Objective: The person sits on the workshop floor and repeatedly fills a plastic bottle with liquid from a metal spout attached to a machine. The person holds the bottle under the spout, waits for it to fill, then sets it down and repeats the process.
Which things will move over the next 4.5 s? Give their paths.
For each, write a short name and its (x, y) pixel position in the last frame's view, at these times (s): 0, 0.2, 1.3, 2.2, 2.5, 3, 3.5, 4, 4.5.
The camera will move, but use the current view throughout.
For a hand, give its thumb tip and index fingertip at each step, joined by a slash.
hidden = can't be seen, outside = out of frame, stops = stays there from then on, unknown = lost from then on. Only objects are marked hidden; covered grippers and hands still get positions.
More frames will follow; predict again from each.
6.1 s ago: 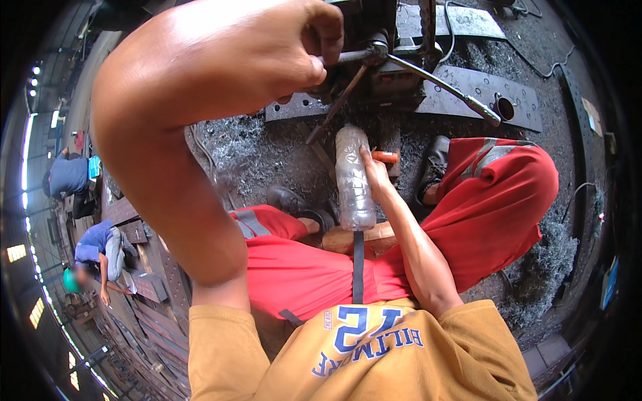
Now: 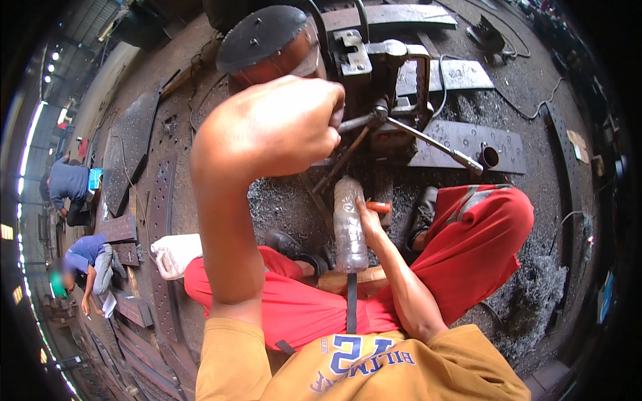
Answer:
clear plastic bottle with blue cap: hidden (350, 225) (384, 199) (350, 222) (352, 218) (347, 218) (343, 220) (342, 217) (349, 211)
three-spoke metal feed handle: (379, 114) (378, 119) (376, 117) (378, 117) (380, 118) (391, 121) (390, 122) (387, 117) (384, 117)
left hand: (327, 126)/(323, 116) (326, 121)/(321, 111) (319, 118)/(320, 108) (324, 132)/(319, 118) (325, 133)/(320, 121) (332, 136)/(328, 129) (329, 135)/(325, 128) stops

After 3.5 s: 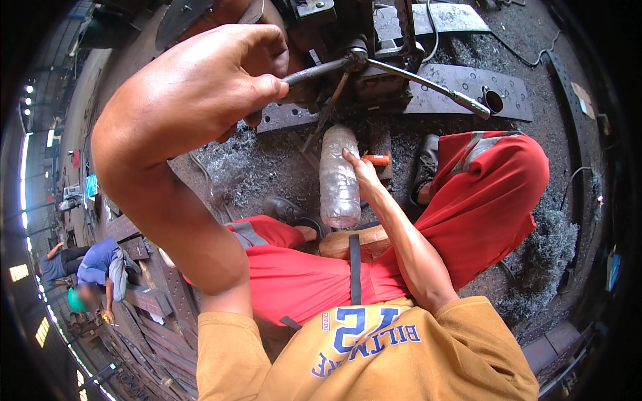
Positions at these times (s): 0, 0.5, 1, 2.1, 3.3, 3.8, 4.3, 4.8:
three-spoke metal feed handle: (357, 58) (352, 52) (349, 53) (364, 61) (359, 58) (363, 60) (344, 61) (331, 66)
right hand: (344, 151)/(340, 157) (341, 172)/(344, 156) (349, 164)/(357, 151) (347, 155)/(339, 173) (349, 151)/(341, 167) stops

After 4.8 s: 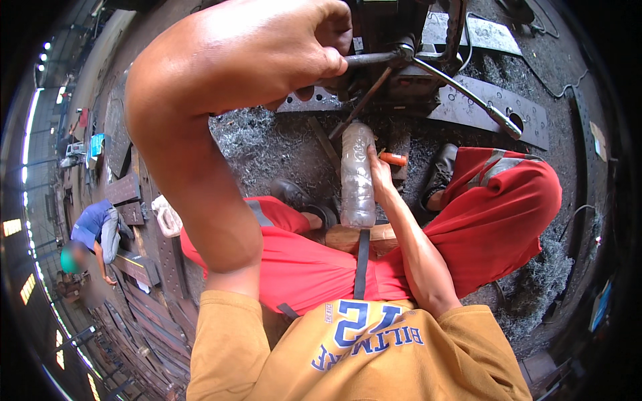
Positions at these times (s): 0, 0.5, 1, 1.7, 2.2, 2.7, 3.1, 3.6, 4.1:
three-spoke metal feed handle: (403, 54) (392, 54) (388, 55) (391, 55) (390, 56) (392, 55) (375, 55) (339, 68) (333, 69)
left hand: (358, 57)/(337, 55) (350, 53)/(335, 56) (347, 50)/(335, 54) (344, 57)/(336, 51) (347, 58)/(339, 59) (346, 52)/(341, 57) (332, 54)/(326, 56) (313, 44)/(331, 29) (304, 59)/(315, 51)

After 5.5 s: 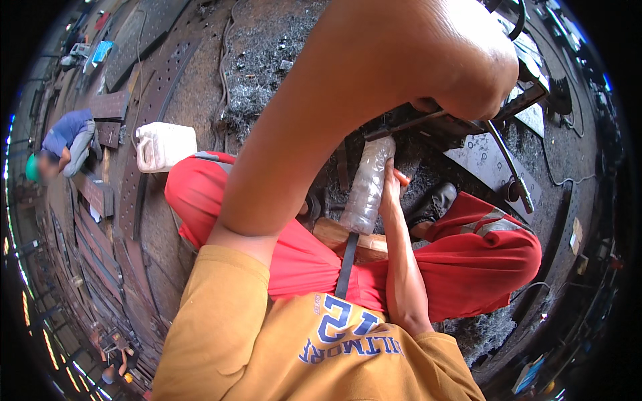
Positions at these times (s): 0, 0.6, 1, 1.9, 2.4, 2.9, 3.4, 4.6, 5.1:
clear plastic bottle with blue cap: (368, 185) (366, 183) (343, 159) (270, 152) (285, 144) stops
three-spoke metal feed handle: (478, 108) (481, 103) (523, 119) (456, 100) (470, 97) (465, 94) (454, 96) (439, 94) (438, 93)
left hand: (443, 68)/(460, 69) (492, 50)/(488, 41) (590, 154)/(575, 134) (424, 187)/(423, 177) (413, 182)/(412, 175) (415, 180)/(411, 172) (320, 183)/(316, 182) (353, 128)/(351, 121) (355, 109)/(365, 99)
right hand: (378, 158)/(374, 164) (376, 159)/(374, 164) (338, 160)/(357, 153) (278, 159)/(279, 139) (333, 188)/(338, 170) (573, 172)/(579, 159) (485, 147)/(476, 148) (476, 150)/(464, 149) (476, 151)/(464, 150)

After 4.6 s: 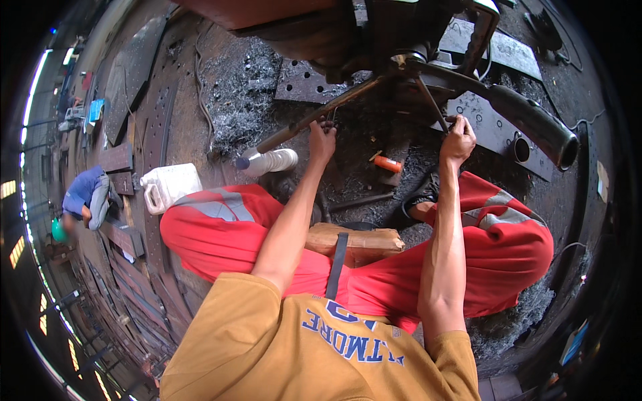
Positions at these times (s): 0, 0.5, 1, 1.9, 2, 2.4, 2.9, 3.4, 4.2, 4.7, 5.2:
three-spoke metal feed handle: (405, 66) (402, 66) (409, 69) (415, 68) (413, 68) (412, 67) (415, 69) (394, 63) (404, 64) (405, 58) (407, 82)
thin two-pronged metal tool: (329, 119) hidden hidden hidden hidden hidden (286, 103) (261, 99) (309, 129) hidden hidden
left hand: (332, 126)/(329, 120) (329, 107)/(335, 94) (327, 137)/(332, 127) (338, 126)/(338, 121) (337, 149)/(338, 143) (328, 123)/(322, 126) (293, 106)/(294, 113) (290, 101)/(292, 111) (306, 130)/(307, 138) (335, 162)/(329, 162) (344, 183)/(346, 181)
right hand: (462, 117)/(450, 119) (462, 118)/(450, 119) (465, 121)/(453, 121) (467, 121)/(454, 120) (467, 120)/(455, 119) (466, 120)/(454, 119) (467, 122)/(455, 120) (465, 122)/(453, 120) (459, 117)/(448, 116) (505, 122)/(500, 117) outside

